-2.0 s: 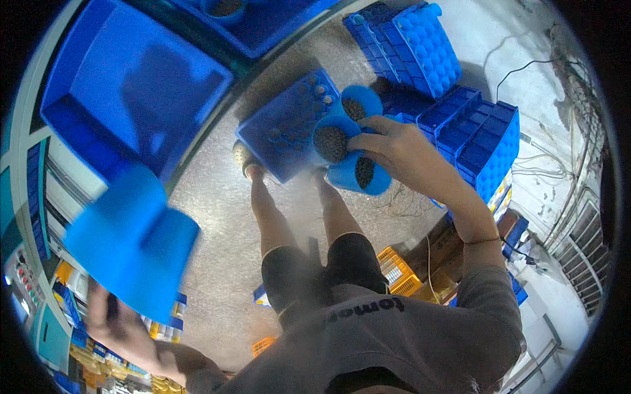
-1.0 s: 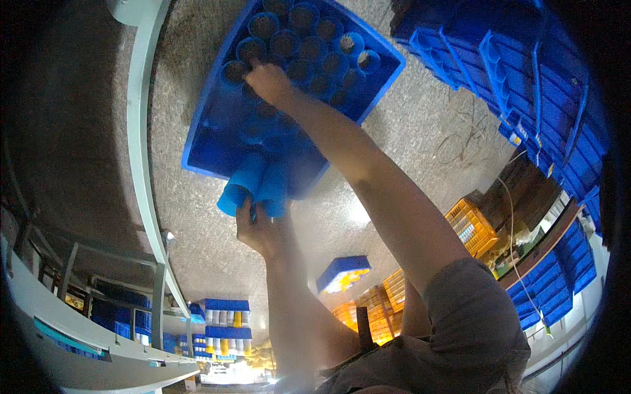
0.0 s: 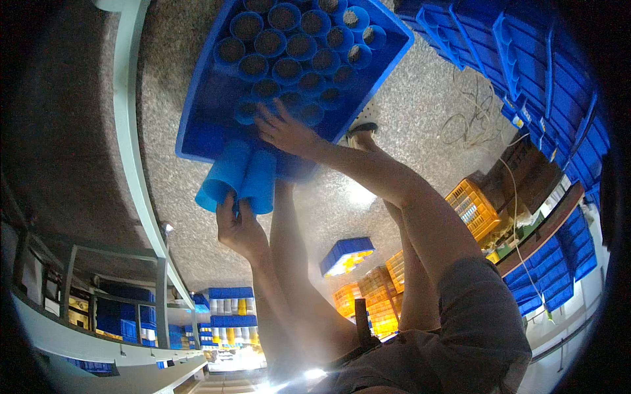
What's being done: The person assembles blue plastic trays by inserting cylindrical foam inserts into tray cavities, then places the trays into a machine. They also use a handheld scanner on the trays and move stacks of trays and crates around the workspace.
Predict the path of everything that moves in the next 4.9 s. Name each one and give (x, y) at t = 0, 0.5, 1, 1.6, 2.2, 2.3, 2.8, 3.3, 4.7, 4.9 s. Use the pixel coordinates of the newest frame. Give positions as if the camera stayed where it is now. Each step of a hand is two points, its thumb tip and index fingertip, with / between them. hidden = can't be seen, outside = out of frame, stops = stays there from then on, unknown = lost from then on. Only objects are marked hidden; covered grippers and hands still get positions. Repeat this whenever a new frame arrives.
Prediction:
three blue cups of small parts: (238, 179) (236, 167) (215, 121) (220, 97) (107, 237) (107, 237) hidden hidden hidden hidden
pair of blue cups of small parts: hidden hidden hidden hidden hidden hidden hidden hidden (307, 199) (293, 189)
left hand: (241, 201)/(231, 192) (239, 189)/(230, 179) (224, 131)/(213, 124) (231, 100)/(221, 90) outside unknown
right hand: (274, 140)/(260, 131) (276, 125)/(277, 121) (298, 134)/(298, 134) (293, 137)/(290, 134) (381, 177)/(369, 167) (437, 196)/(428, 195) unknown

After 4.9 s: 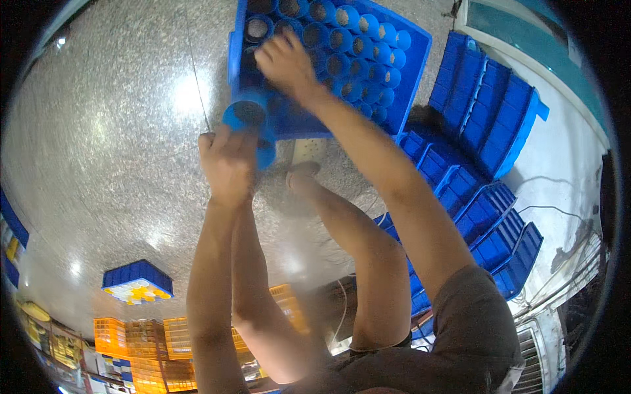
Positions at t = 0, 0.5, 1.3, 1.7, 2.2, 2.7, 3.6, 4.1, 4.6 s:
pair of blue cups of small parts: (250, 126) (251, 100) hidden hidden hidden hidden hidden hidden hidden
pair of blue cups of small parts: hidden hidden hidden hidden hidden (365, 194) (257, 113) hidden hidden
left hand: (253, 142)/(255, 132) (250, 112)/(249, 112) unknown
right hand: (264, 65)/(262, 57) (288, 121)/(285, 105) unknown

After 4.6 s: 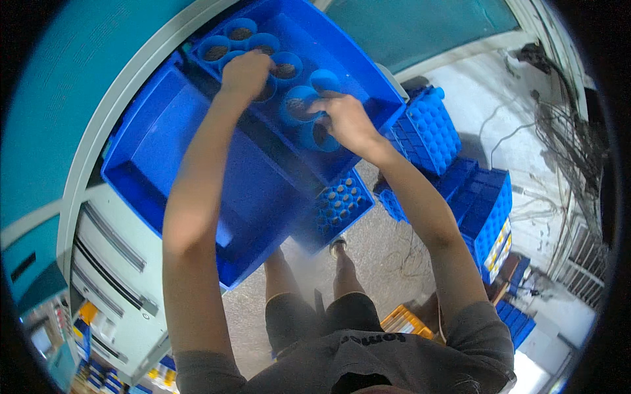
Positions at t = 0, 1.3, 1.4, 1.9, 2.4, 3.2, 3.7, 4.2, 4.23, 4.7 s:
bunch of blue cups of small parts: (262, 69) (300, 212) (299, 215) (308, 211) hidden hidden hidden hidden hidden hidden
three blue cups of small parts: (314, 109) (320, 236) (318, 237) (326, 227) hidden hidden hidden hidden hidden hidden
pair of blue cups of small parts: (228, 41) (228, 41) (228, 41) (228, 41) (228, 41) (406, 200) (336, 191) (306, 206) (307, 205) hidden
blue plastic bin: (202, 177) (202, 177) (202, 177) (202, 177) (202, 177) (220, 200) (210, 205) (211, 197) (213, 194) (213, 186)
blue plastic bin: (301, 84) (301, 84) (301, 84) (301, 84) (301, 84) (301, 84) (301, 84) (301, 84) (301, 84) (314, 92)
left hand: (260, 70)/(269, 62) (300, 217)/(305, 213) (297, 221)/(302, 217) (312, 230)/(317, 220) (288, 234)/(268, 237) (291, 223)/(268, 232) (262, 238)/(241, 235) (267, 251)/(241, 248) (269, 248)/(244, 248) (288, 226)/(267, 233)
right hand: (329, 121)/(312, 110) (322, 238)/(318, 233) (320, 239)/(317, 234) (334, 232)/(333, 229) (289, 99)/(288, 85) (417, 208)/(420, 194) (331, 200)/(332, 194) (300, 212)/(299, 207) (301, 212)/(300, 207) (369, 130)/(354, 132)

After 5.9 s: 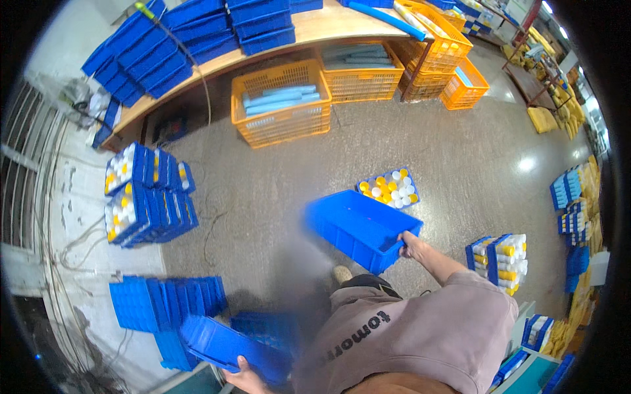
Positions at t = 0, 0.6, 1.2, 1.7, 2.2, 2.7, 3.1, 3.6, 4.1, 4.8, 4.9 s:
blue plastic bin: (237, 350) (326, 33) (318, 17) (318, 15) hidden hidden hidden hidden hidden hidden hidden
blue plastic bin: (363, 229) (406, 69) (373, 18) (355, 5) hidden hidden hidden hidden hidden hidden hidden
green air blow gun: (144, 10) (144, 10) (144, 10) (142, 9) (140, 8) (133, 114) (154, 177) (128, 223) (140, 232) (152, 187) (158, 191)
blue tray of empty blue cups: (133, 303) (133, 303) (133, 303) (133, 303) (133, 303) (133, 303) (137, 304) (139, 299) (153, 268) (196, 226) (196, 225)
left hand: (239, 355)/(232, 355) (314, 81)/(324, 73) (334, 41)/(335, 41) (295, 101)/(290, 99) (276, 198)/(278, 205) (252, 247)/(257, 246) (173, 314)/(177, 312) (173, 305)/(177, 309) (181, 283)/(186, 294) (241, 248)/(247, 255) (242, 245)/(249, 253)
right hand: (397, 236)/(397, 236) (419, 125)/(421, 129) (389, 50)/(390, 51) (311, 45)/(311, 50) (138, 16)/(146, 8) (138, 100)/(145, 103) (158, 174)/(160, 169) (133, 222)/(135, 217) (145, 230)/(143, 221) (156, 186)/(157, 183) (162, 188)/(163, 187)

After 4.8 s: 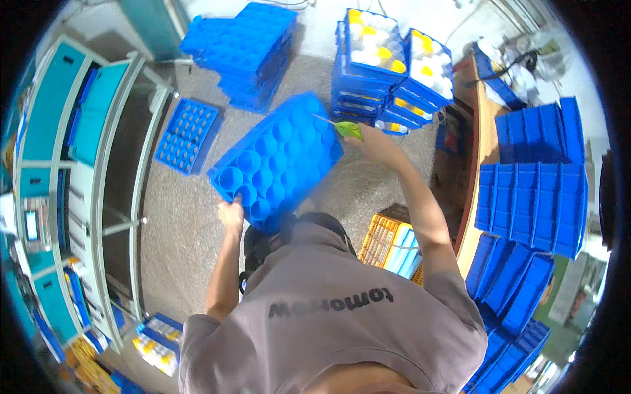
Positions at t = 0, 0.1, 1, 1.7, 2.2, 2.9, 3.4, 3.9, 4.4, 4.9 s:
green air blow gun: (348, 129) (337, 136) (284, 201) (309, 127) (295, 166) (282, 138) (211, 76) (225, 94) (288, 115) (342, 110)
blue tray of empty blue cups: (276, 163) (275, 164) (243, 185) (235, 173) (223, 173) (213, 163) (158, 140) (99, 143) (84, 136) (84, 136)
left hand: (238, 196)/(230, 196) (238, 200)/(230, 200) (224, 209)/(208, 216) (215, 221)/(214, 224) (210, 219)/(211, 224) (202, 208)/(203, 212) (157, 188)/(157, 187) (102, 155)/(105, 157) (191, 105)/(195, 108) (232, 72)/(232, 76)
right hand: (346, 137)/(355, 133) (336, 146)/(344, 141) (288, 213)/(296, 196) (307, 135)/(321, 131) (296, 175)/(309, 168) (286, 148)/(291, 127) (219, 83)/(227, 71) (231, 104)/(244, 95) (287, 123)/(305, 120) (342, 116)/(354, 115)

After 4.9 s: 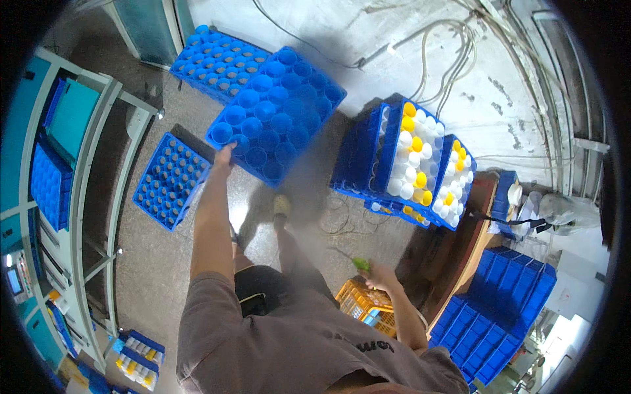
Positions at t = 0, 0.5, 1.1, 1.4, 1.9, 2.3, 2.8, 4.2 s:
green air blow gun: (362, 265) (325, 231) (364, 245) (362, 265) (350, 316) (350, 331) (357, 315) (337, 324)
blue tray of empty blue cups: (277, 114) (291, 166) (285, 278) (300, 300) (313, 315) (316, 319) (307, 314) (267, 312)
left hand: (237, 144)/(235, 144) (248, 199)/(241, 198) (241, 287)/(235, 283) (258, 306)/(250, 302) (277, 311)/(257, 311) (277, 311)/(259, 311) (265, 312)/(260, 312) (242, 312)/(239, 312)
right hand: (359, 270)/(369, 264) (327, 242)/(340, 233) (359, 257)/(372, 247) (358, 278)/(366, 265) (351, 326)/(355, 308) (353, 338)/(358, 323) (358, 323)/(365, 310) (337, 335)/(343, 317)

